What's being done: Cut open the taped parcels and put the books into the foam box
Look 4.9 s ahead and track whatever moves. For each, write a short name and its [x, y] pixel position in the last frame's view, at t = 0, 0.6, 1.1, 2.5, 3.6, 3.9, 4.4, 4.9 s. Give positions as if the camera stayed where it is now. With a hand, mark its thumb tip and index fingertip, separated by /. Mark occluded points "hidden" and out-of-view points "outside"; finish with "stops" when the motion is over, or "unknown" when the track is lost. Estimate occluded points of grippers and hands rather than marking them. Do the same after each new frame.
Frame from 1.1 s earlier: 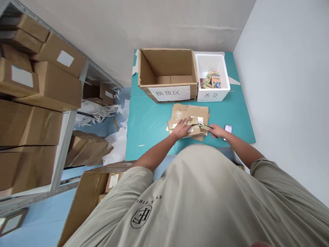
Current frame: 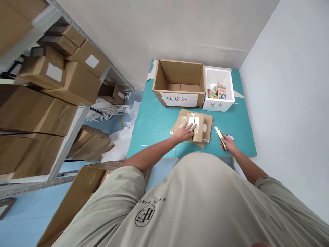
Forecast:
small taped cardboard parcel: [194, 127] [196, 128] hidden [197, 135] stops
yellow and black utility knife: [221, 137] [219, 139] [218, 139] [211, 133] [209, 129] stops
left hand: [189, 135]/[193, 136] [197, 137]/[193, 132] unknown
right hand: [219, 136]/[219, 137] [217, 138]/[217, 139] [216, 137]/[217, 139] [209, 133]/[209, 131] [210, 131]/[209, 133] [211, 132]/[209, 134] [213, 133]/[209, 132] [212, 133]/[208, 130]

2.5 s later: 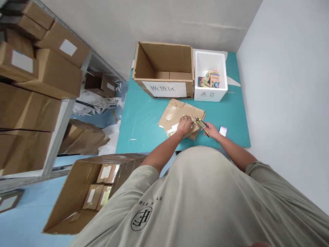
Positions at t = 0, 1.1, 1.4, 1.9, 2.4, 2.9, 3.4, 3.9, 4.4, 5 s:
small taped cardboard parcel: [188, 128] [187, 128] [187, 128] [185, 129] [186, 129] [186, 129] [183, 127] [183, 128] [186, 127] [184, 122]
yellow and black utility knife: [203, 126] [201, 121] [202, 123] [203, 124] [203, 122] [203, 124] [207, 125] [210, 132] stops
left hand: [189, 124]/[189, 118] [188, 124]/[188, 117] [187, 124]/[189, 117] [188, 123]/[188, 123] [190, 136]/[190, 125] [189, 137]/[191, 127] [187, 133]/[191, 132] [178, 137]/[177, 133] [183, 140]/[184, 122] [181, 125]/[180, 113]
right hand: [201, 126]/[200, 124] [201, 124]/[200, 125] [202, 125]/[200, 126] [204, 125]/[201, 124] [204, 125]/[200, 123] [205, 127]/[202, 126] [206, 126]/[205, 125] [209, 130]/[210, 131] stops

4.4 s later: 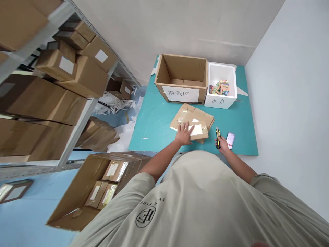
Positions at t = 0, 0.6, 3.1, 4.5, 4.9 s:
small taped cardboard parcel: [195, 130] [193, 125] [195, 121] stops
yellow and black utility knife: [218, 138] [219, 139] [210, 115] [190, 118] [198, 120]
left hand: [191, 143]/[193, 126] [191, 128]/[191, 117] [188, 129]/[183, 118] [187, 132]/[190, 111] [185, 130]/[188, 110]
right hand: [216, 134]/[218, 137] [217, 135]/[218, 138] [204, 119]/[206, 117] [192, 121]/[191, 119] [201, 121]/[199, 120]

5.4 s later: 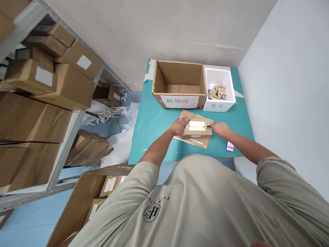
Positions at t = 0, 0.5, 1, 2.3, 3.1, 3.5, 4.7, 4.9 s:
yellow and black utility knife: [209, 126] [215, 128] [201, 127] [218, 127] [216, 131] [214, 131] [216, 130] [217, 130]
left hand: [186, 136]/[189, 117] [187, 137]/[189, 117] [185, 138]/[186, 118] [189, 137]/[191, 119] [202, 126]/[202, 121] [201, 128]/[202, 120] [200, 131]/[201, 130] [203, 133]/[202, 129]
right hand: [214, 128]/[211, 127] [219, 131]/[216, 128] [206, 130]/[202, 127] [225, 130]/[223, 129] [216, 135]/[215, 128] [215, 134]/[214, 127] [217, 133]/[214, 128] [218, 133]/[214, 128]

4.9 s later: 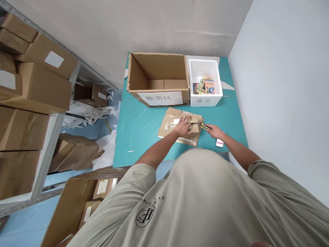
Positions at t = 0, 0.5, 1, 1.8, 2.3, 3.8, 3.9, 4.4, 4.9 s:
yellow and black utility knife: [206, 127] [206, 128] [205, 130] [213, 131] [216, 133] [208, 129] [209, 129] [210, 130] [211, 134]
left hand: [191, 131]/[190, 126] [192, 136]/[191, 127] [192, 137]/[192, 128] [189, 135]/[192, 128] [186, 131]/[183, 131] [181, 137]/[185, 129] [181, 137]/[186, 129] [188, 129]/[188, 128] [192, 127]/[198, 121]
right hand: [206, 130]/[203, 124] [206, 131]/[203, 125] [207, 131]/[202, 127] [214, 134]/[210, 128] [215, 133]/[214, 128] [212, 134]/[207, 128] [213, 134]/[208, 129] [215, 134]/[211, 129] [215, 138]/[211, 133]

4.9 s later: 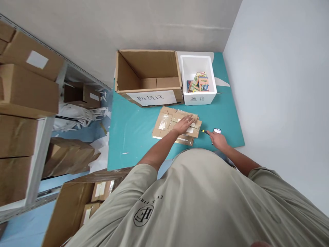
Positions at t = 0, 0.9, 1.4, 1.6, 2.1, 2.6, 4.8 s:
left hand: [188, 126]/[194, 120] [189, 128]/[191, 119] [189, 126]/[191, 119] [188, 126]/[191, 119] [190, 125]/[192, 125] [191, 136]/[190, 128] [180, 137]/[176, 141]
right hand: [211, 137]/[207, 131] [206, 136]/[205, 131] [203, 136]/[203, 132] [204, 137]/[203, 133] [208, 135]/[207, 130] [208, 133]/[205, 128] unknown

